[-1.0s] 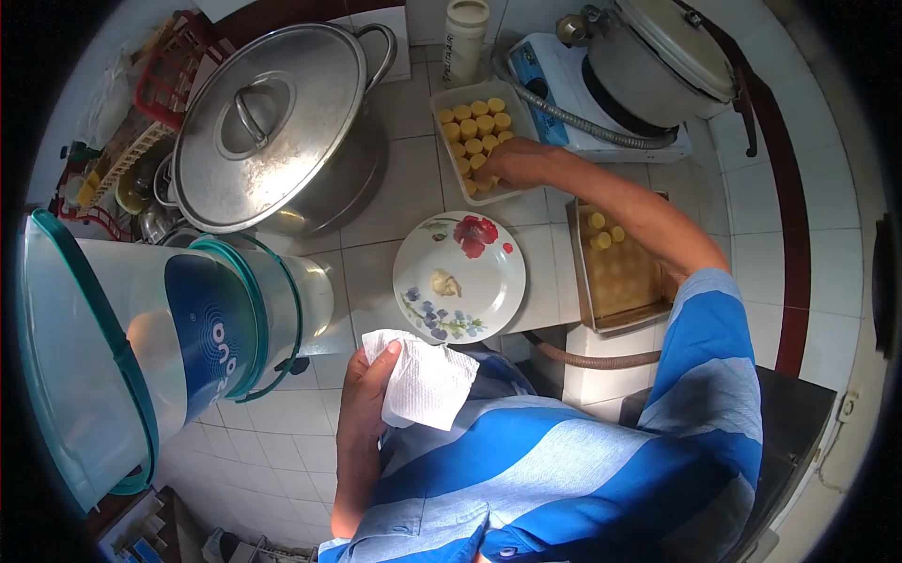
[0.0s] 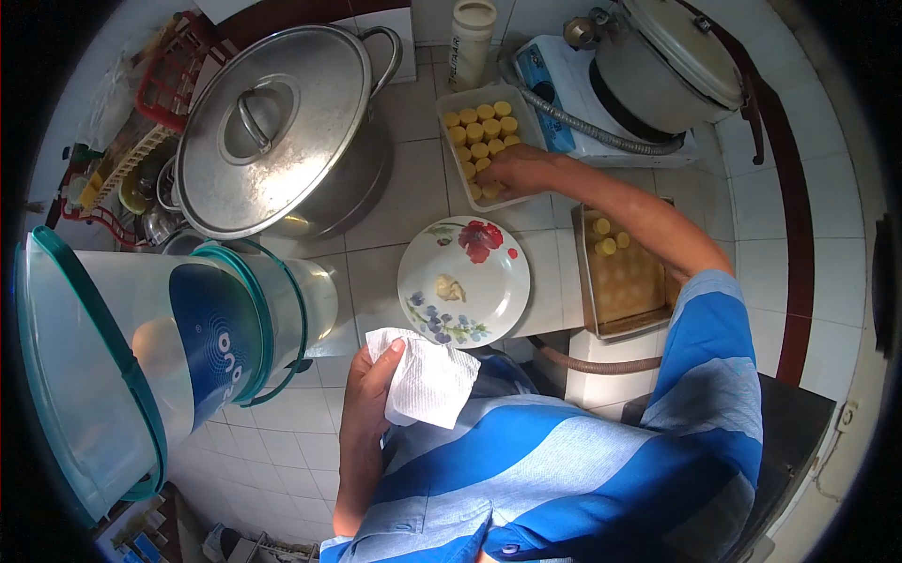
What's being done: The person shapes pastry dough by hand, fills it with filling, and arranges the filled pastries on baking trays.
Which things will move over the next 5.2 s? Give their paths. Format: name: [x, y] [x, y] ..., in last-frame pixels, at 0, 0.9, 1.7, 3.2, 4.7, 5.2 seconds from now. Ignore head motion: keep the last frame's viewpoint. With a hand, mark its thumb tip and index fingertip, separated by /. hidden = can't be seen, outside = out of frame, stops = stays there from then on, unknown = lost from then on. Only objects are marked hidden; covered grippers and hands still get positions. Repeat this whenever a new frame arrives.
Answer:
white paper napkin: [427, 379] [428, 379] [447, 380] [422, 385] [431, 383] [430, 381]
round yellow pastry: hidden [495, 185] [508, 182] hidden [474, 261] [473, 262]
left hand: [398, 344]/[413, 336] [396, 342]/[414, 339] [420, 339]/[437, 339] [395, 352]/[407, 343] [399, 343]/[414, 338] [399, 342]/[415, 338]
right hand: [501, 193]/[481, 184] [505, 185]/[492, 175] [605, 220]/[617, 207] [509, 184]/[506, 183] [486, 255]/[472, 238] [481, 190]/[483, 191]

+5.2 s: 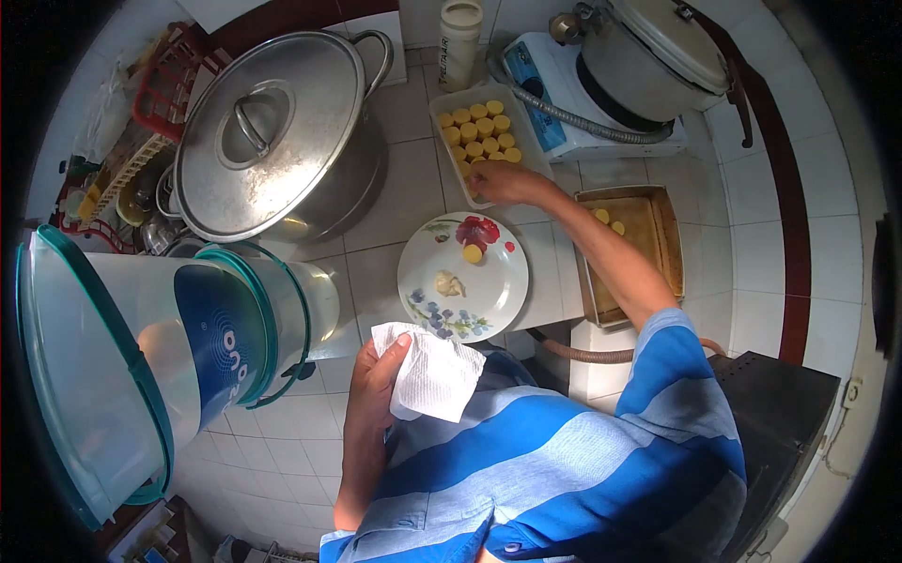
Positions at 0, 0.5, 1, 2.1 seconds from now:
round yellow pastry: [474, 190] [476, 194] hidden [439, 256]
right hand: [476, 186]/[478, 187] [476, 187]/[473, 185] [476, 191]/[482, 195] [513, 174]/[499, 168]

